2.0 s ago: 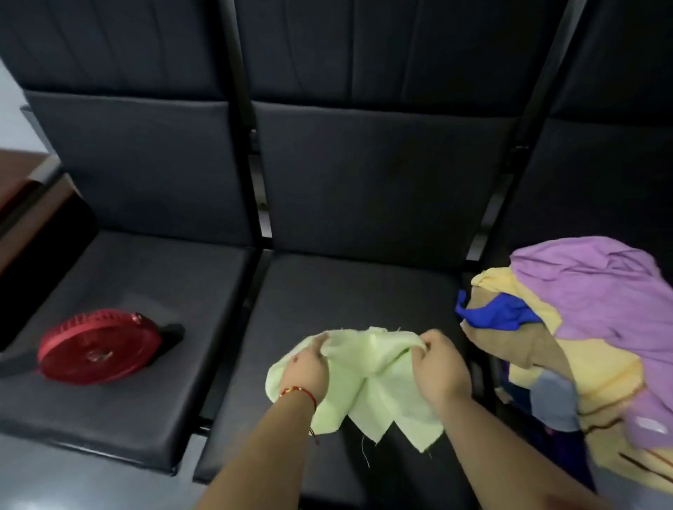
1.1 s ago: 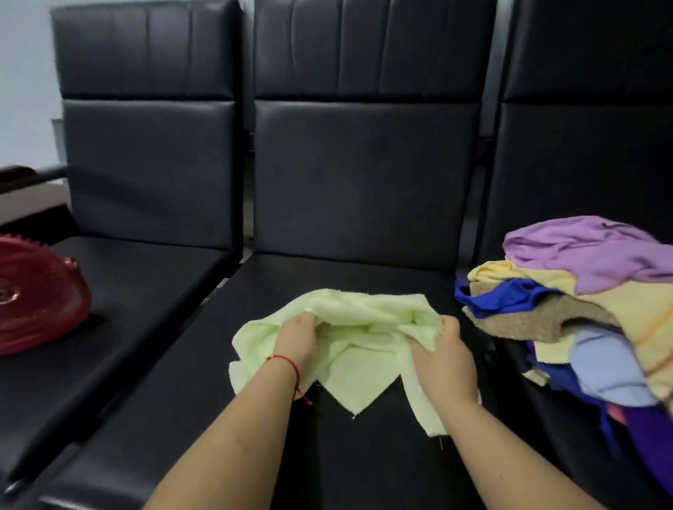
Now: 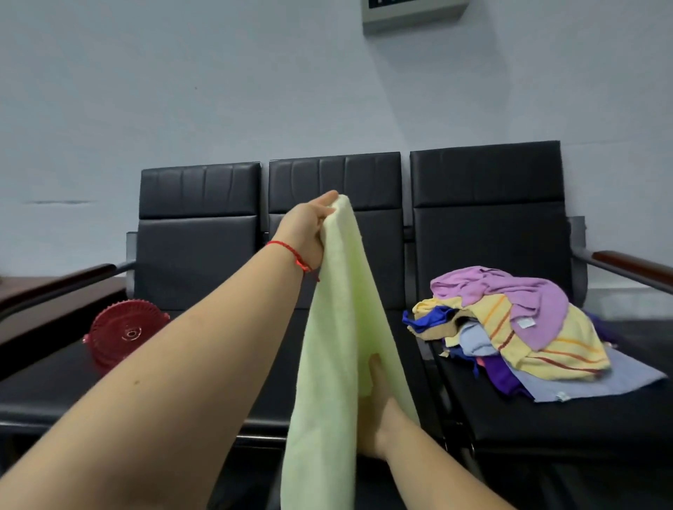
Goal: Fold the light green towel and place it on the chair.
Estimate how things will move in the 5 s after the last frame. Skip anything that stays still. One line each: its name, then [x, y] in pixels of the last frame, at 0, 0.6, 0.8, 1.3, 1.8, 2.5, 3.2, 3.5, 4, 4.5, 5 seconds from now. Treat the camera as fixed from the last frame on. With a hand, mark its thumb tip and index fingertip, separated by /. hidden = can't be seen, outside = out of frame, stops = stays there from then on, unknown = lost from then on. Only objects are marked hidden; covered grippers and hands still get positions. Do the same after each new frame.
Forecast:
light green towel: [339, 358] [349, 334] [363, 347] [329, 348] [336, 387] [332, 439] [340, 384] [340, 363] [339, 358] stops
left hand: [332, 216]/[339, 197] [238, 252]/[248, 240] [243, 244]/[254, 230] [219, 251]/[228, 236] [218, 268]/[217, 266] [235, 353]/[217, 366] [308, 346]/[291, 320] [312, 329]/[299, 316] [322, 350]/[302, 335] [268, 383]/[268, 395] [266, 376]/[265, 381]
right hand: [369, 352]/[323, 392] [424, 261]/[423, 269] [436, 263]/[424, 274] [447, 265]/[449, 247] [435, 276]/[433, 267] [431, 305]/[448, 326] [363, 340]/[382, 312] [363, 321]/[371, 314] [361, 355]/[370, 334] [403, 383]/[407, 379] [408, 376]/[421, 382]

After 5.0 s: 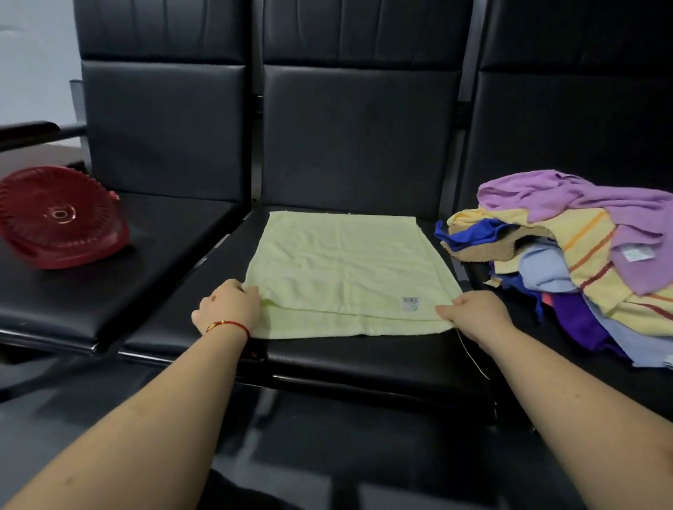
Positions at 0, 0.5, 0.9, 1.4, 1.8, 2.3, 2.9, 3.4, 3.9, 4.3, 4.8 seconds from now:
light green towel: [347, 273] [356, 283] [357, 286] [358, 288] [388, 303] [435, 397] [366, 346] [351, 287] [350, 288] [349, 304] [356, 308]
left hand: [247, 289]/[246, 294] [250, 315]/[246, 334] [253, 319]/[255, 331] [244, 314]/[242, 317] [210, 241]/[225, 228] [97, 97]/[71, 25] [244, 252]/[250, 235] [260, 213]/[264, 197] [243, 234]/[251, 220] [232, 310]/[241, 298] [230, 313]/[222, 324]
right hand: [441, 308]/[463, 319] [469, 313]/[472, 324] [469, 304]/[472, 304] [484, 301]/[475, 302] [553, 236]/[547, 223] outside [489, 259]/[475, 240] [448, 210]/[440, 196] [455, 243]/[443, 238] [456, 311]/[452, 313] [454, 332]/[471, 337]

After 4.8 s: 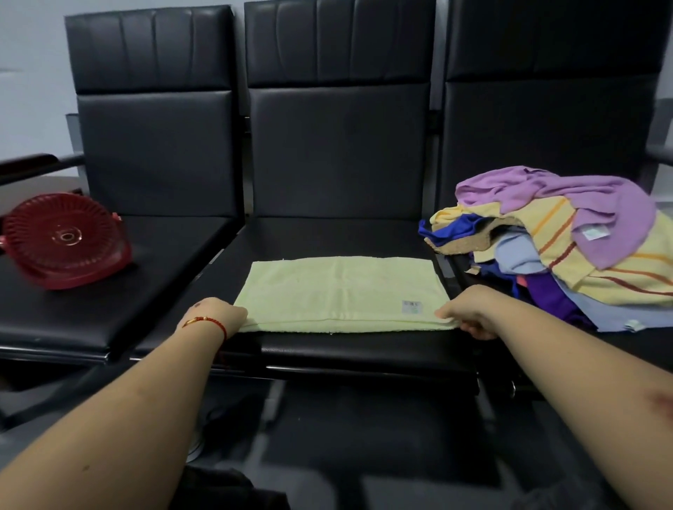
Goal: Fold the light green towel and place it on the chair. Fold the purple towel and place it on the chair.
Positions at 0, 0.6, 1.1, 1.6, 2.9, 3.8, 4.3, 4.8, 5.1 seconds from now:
light green towel: [345, 294] [346, 312] [314, 305] [309, 307] [273, 241] stops
purple towel: [573, 198] [573, 198] [573, 198] [573, 198] [573, 198] [573, 198] [573, 199] [551, 214] [530, 220]
left hand: [232, 315]/[226, 325] [250, 334]/[256, 335] [242, 294]/[254, 325] [268, 314]/[265, 291] [290, 258]/[266, 238] [538, 256]/[534, 228] [593, 243]/[550, 223] [552, 269]/[564, 260] [537, 225]/[544, 247]
right hand: [439, 316]/[454, 319] [437, 250]/[450, 249] [238, 324]/[238, 325] [288, 337]/[309, 303] [285, 258]/[305, 229] [575, 231]/[577, 212] [613, 235]/[609, 239] [578, 234]/[568, 233] [535, 260]/[534, 247]

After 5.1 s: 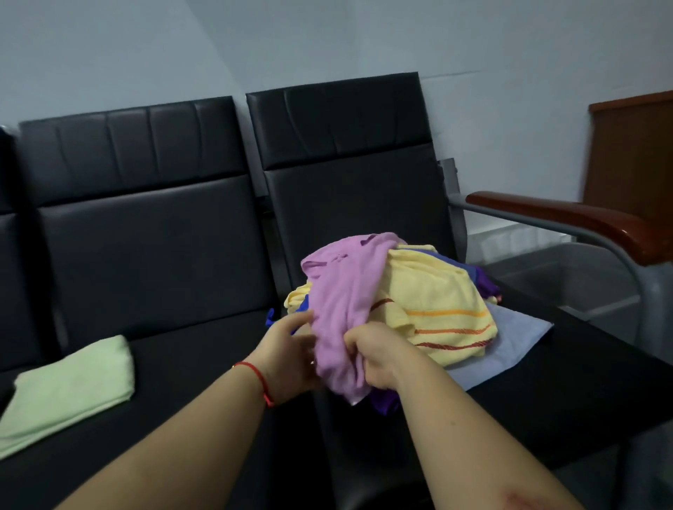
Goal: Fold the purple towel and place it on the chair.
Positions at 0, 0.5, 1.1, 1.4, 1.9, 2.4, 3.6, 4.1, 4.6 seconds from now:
purple towel: [343, 300] [257, 376] [253, 450] [214, 477] outside outside outside hidden outside
left hand: [327, 318]/[346, 335] [276, 405]/[309, 386] [312, 397]/[334, 386] [225, 385]/[233, 392] [48, 455]/[81, 443] [119, 477]/[162, 504] outside outside outside
right hand: [346, 349]/[335, 339] [295, 318]/[310, 339] [317, 368]/[304, 381] [312, 369]/[303, 359] [202, 395]/[190, 417] [123, 501]/outside [243, 405]/[234, 349] [266, 433]/[272, 447] [230, 403]/[205, 413]

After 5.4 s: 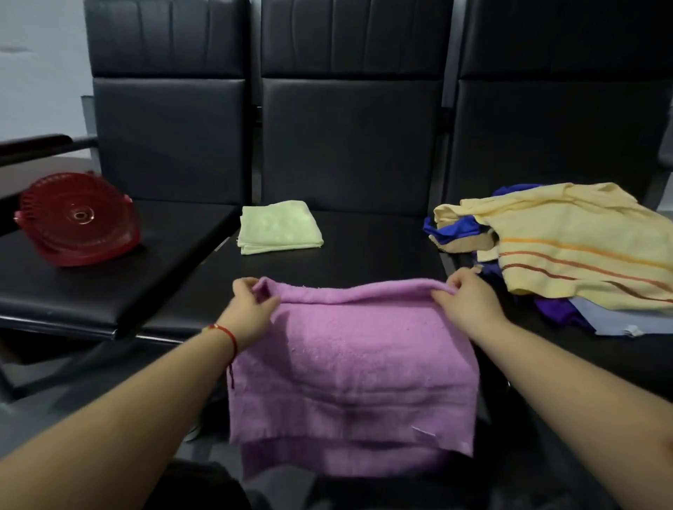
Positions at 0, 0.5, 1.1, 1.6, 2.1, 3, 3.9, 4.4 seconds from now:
purple towel: [352, 368] [348, 322] [348, 297] [342, 295] [340, 297] [337, 282] stops
left hand: [276, 296]/[254, 283] [302, 268]/[284, 249] [302, 241]/[285, 239] [280, 281]/[252, 261] [243, 305]/[232, 315] [286, 285]/[265, 270] [242, 280]/[236, 283] [219, 269]/[218, 276]
right hand: [433, 286]/[444, 292] [387, 264]/[398, 252] [383, 243]/[389, 249] [397, 298]/[404, 274] [433, 306]/[448, 289] [381, 295]/[398, 272] [427, 288]/[429, 293] [447, 263]/[445, 275]

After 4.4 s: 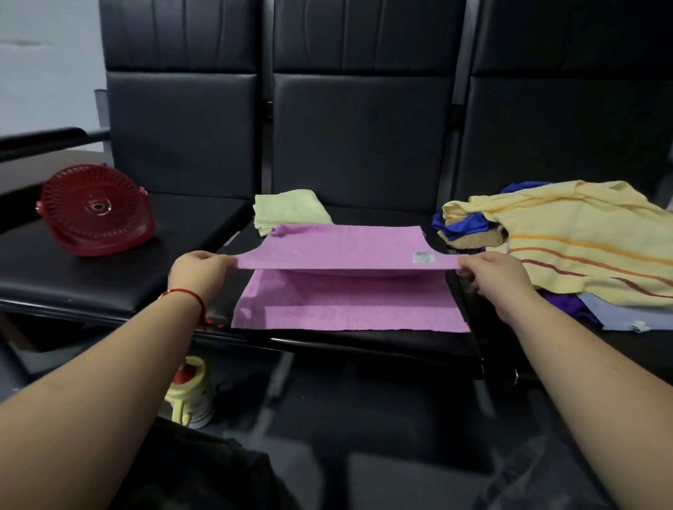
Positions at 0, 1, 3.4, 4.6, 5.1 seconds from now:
purple towel: [349, 273] [347, 281] [358, 280] [351, 289] [352, 305]
left hand: [234, 260]/[234, 267] [244, 314]/[239, 326] [263, 209]/[269, 207] [252, 299]/[238, 315] [269, 308]/[255, 313]
right hand: [459, 258]/[457, 270] [452, 314]/[454, 318] [439, 208]/[435, 201] [451, 315]/[457, 313] [452, 273]/[472, 274]

